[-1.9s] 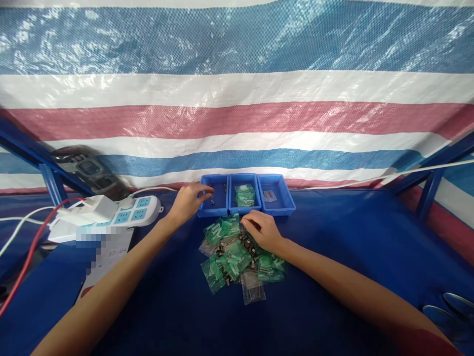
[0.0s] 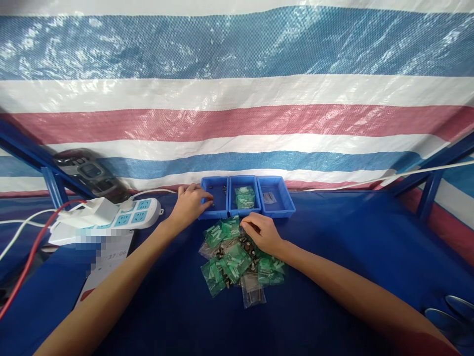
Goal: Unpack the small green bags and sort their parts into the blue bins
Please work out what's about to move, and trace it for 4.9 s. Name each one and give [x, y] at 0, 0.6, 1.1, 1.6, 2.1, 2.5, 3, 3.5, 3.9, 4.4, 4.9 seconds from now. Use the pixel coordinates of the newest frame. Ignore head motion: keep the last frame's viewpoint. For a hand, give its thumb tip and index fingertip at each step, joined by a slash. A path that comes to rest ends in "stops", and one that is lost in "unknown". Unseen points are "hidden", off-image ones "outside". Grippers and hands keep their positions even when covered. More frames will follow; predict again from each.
pile of small green and clear parts bags: [241, 261] [241, 261] [241, 261] [245, 259] [237, 248] [242, 251] [243, 246] [246, 249] [246, 252] [237, 256] [237, 256]
left hand: [212, 200]/[213, 201] [213, 191]/[215, 191] [240, 224]/[243, 225] [256, 307]/[253, 244] [244, 277]/[241, 235] [241, 297]/[243, 239] [244, 287]/[243, 234] [237, 294]/[242, 238] [239, 284]/[244, 237] [244, 207]/[239, 211] [239, 214]/[238, 218]
right hand: [245, 223]/[241, 229] [244, 223]/[241, 228] [253, 213]/[248, 217] [273, 282]/[271, 247] [257, 254]/[255, 238] [267, 297]/[255, 243] [252, 281]/[245, 234] [261, 282]/[256, 230] [267, 246]/[256, 232] [248, 206]/[248, 207] [249, 215]/[254, 226]

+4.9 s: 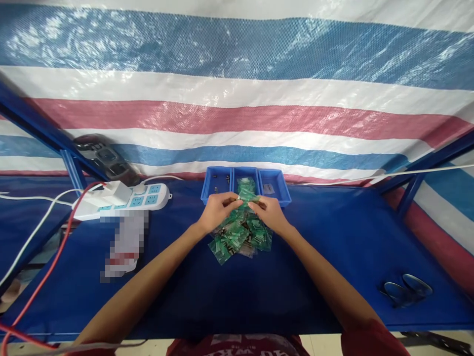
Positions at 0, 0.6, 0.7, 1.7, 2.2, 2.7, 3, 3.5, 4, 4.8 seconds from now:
left hand: [242, 202]/[240, 205] [238, 209]/[236, 216] [237, 209]/[237, 213] [240, 210]/[236, 219] [240, 212]/[237, 222] [242, 207]/[239, 214] [242, 205]/[239, 213] [240, 206]/[241, 207] [239, 207]/[240, 208] [241, 208]/[239, 212]

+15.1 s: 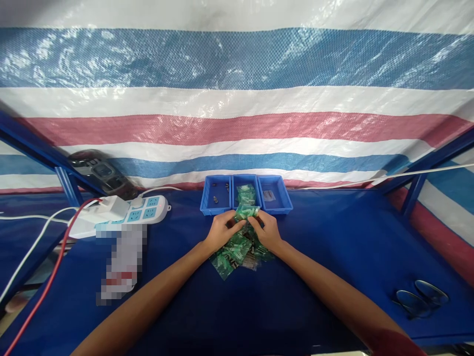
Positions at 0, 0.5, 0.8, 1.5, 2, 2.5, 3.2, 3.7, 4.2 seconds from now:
left hand: [244, 222]/[244, 217] [244, 223]/[243, 227] [242, 219]/[241, 226] [241, 221]/[241, 219] stops

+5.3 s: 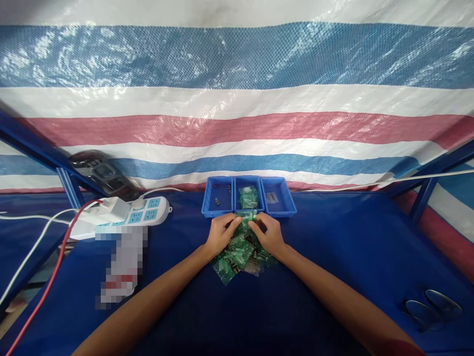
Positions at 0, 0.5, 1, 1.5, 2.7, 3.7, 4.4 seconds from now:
left hand: [241, 219]/[233, 234] [247, 229]/[245, 224] [245, 227]/[244, 226] [245, 226]/[244, 223] [230, 223]/[243, 224] [241, 226]/[243, 224] [237, 221]/[241, 228]
right hand: [251, 222]/[256, 229] [253, 223]/[259, 233] [253, 225]/[250, 225] [253, 225]/[253, 230] [250, 231]/[247, 217] [250, 228]/[247, 227] [253, 226]/[250, 227]

